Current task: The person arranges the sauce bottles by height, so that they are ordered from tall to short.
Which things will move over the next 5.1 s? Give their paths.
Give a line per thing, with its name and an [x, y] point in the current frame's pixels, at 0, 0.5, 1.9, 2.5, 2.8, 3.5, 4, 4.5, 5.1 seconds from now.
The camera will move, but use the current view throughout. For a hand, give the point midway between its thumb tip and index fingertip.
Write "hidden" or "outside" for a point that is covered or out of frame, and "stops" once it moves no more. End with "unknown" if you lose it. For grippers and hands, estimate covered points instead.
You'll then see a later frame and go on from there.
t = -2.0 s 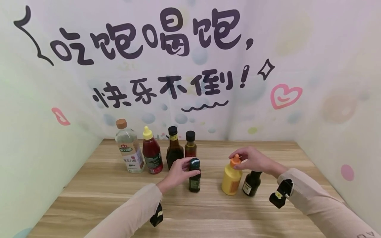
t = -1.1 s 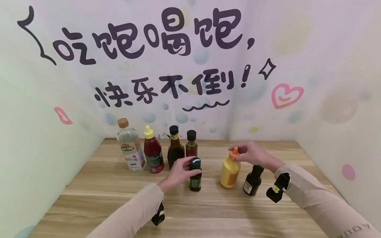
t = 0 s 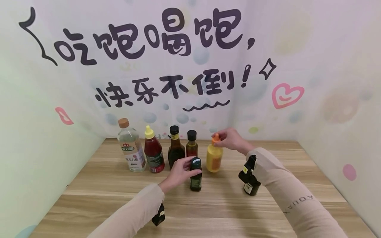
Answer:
yellow squeeze bottle with orange cap: [214, 155] [207, 155] [207, 154] [209, 151] stops
right hand: [212, 141] [205, 141] [207, 140] [218, 135] [232, 139] [251, 153] [252, 165] stops

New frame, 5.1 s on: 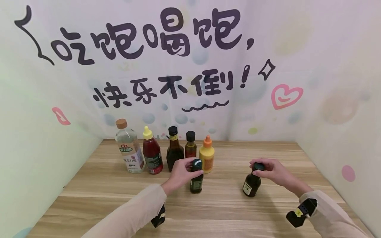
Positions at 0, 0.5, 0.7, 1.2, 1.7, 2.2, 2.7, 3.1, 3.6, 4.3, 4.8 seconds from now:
small dark green bottle with glossy cap: [196, 177] [206, 174] [209, 174] [222, 168] [224, 164] [224, 162] stops
left hand: [201, 165] [211, 163] [216, 162] [228, 158] [231, 153] [230, 153] [230, 151] stops

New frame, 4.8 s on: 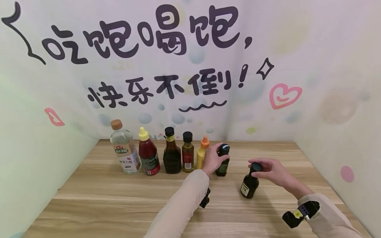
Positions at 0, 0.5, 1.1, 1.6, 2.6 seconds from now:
short dark sauce bottle with white label: [251, 182] [249, 168] [241, 164] [237, 162] [236, 163]
right hand: [249, 167] [246, 154] [238, 150] stops

